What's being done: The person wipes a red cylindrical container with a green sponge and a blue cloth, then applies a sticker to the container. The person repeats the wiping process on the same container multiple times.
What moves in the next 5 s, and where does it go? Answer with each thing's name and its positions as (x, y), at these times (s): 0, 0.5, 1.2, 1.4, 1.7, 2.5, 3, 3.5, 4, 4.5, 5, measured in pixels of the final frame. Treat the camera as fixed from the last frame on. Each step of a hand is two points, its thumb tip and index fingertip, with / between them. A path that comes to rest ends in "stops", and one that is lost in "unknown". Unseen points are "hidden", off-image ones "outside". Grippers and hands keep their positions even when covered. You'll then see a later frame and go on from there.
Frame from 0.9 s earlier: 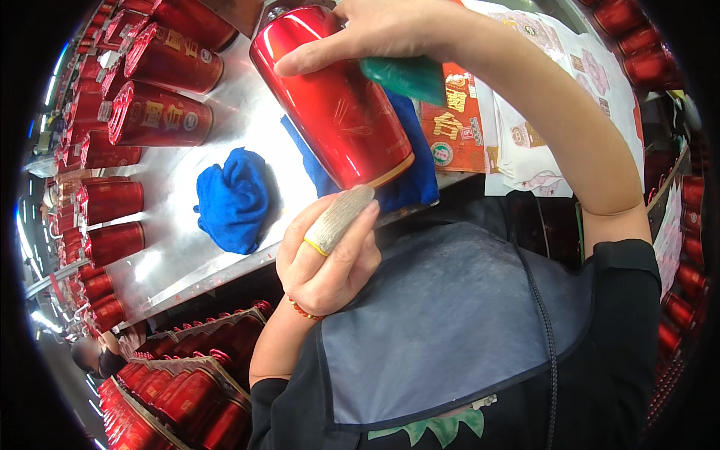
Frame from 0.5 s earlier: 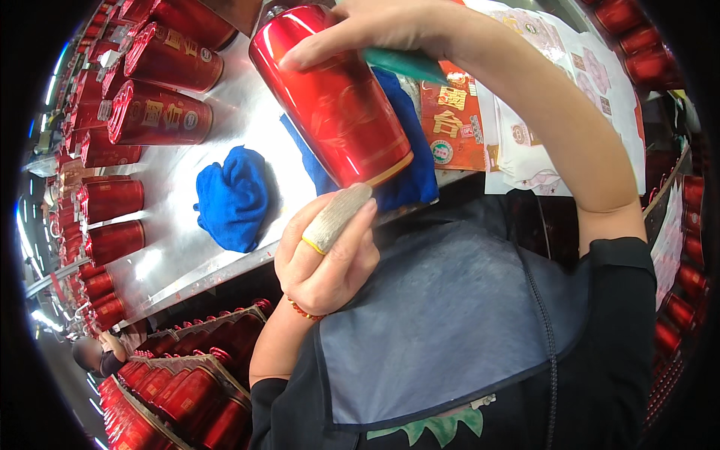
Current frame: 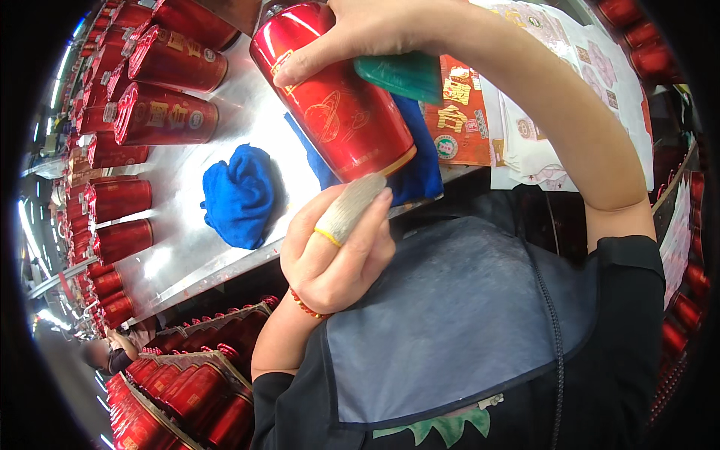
green plastic scraper: (403, 75) (427, 60) (425, 59) (424, 58) (423, 64) (430, 71) (437, 74) (437, 74) (435, 73) (431, 72) (432, 54)
left hand: (364, 213)/(385, 192) (349, 222)/(361, 197) (362, 218)/(383, 196) (359, 219)/(378, 197) (384, 208)/(404, 193) (374, 169)/(322, 123) (355, 208)/(329, 174) (375, 181)/(298, 120) (376, 179)/(300, 118) (375, 176)/(299, 116) (358, 216)/(366, 202)
right hand: (293, 86)/(308, 49) (319, 66)/(332, 50) (312, 68)/(333, 58) (313, 70)/(321, 52) (308, 70)/(327, 57) (307, 67)/(333, 47) (319, 73)/(335, 59) (324, 66)/(327, 56) (321, 73)/(313, 54) (309, 76)/(307, 58) (336, 45)/(342, 56)

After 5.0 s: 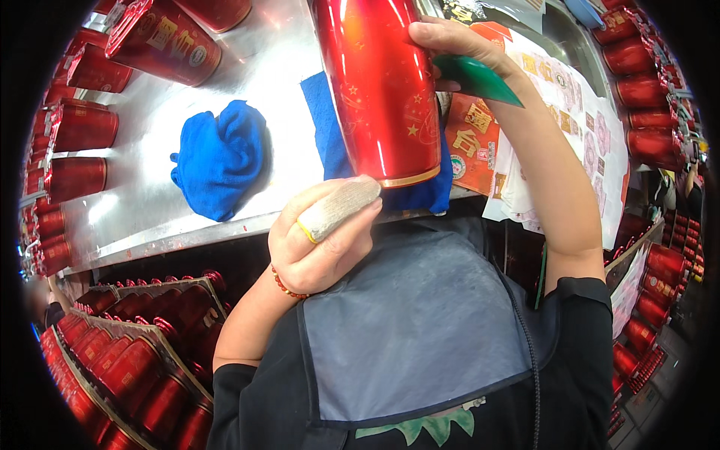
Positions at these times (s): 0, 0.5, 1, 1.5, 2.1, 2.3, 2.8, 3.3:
green plastic scraper: (478, 79) (484, 78) (475, 83) (456, 95) (473, 92) (468, 57) (438, 144) (452, 173)
left hand: (350, 211)/(371, 199) (351, 211)/(378, 201) (352, 215)/(384, 200) (414, 205)/(444, 182) (374, 186)/(396, 162) (387, 169)/(345, 74) (402, 168)/(330, 53) (410, 171)/(334, 52)
right hand: (397, 32)/(385, 44) (401, 35)/(398, 58) (376, 46)/(376, 61) (345, 41)/(374, 30) (447, 18)/(415, 44) (480, 32)/(450, 20) (474, 142)/(446, 118) (475, 188)/(444, 169)

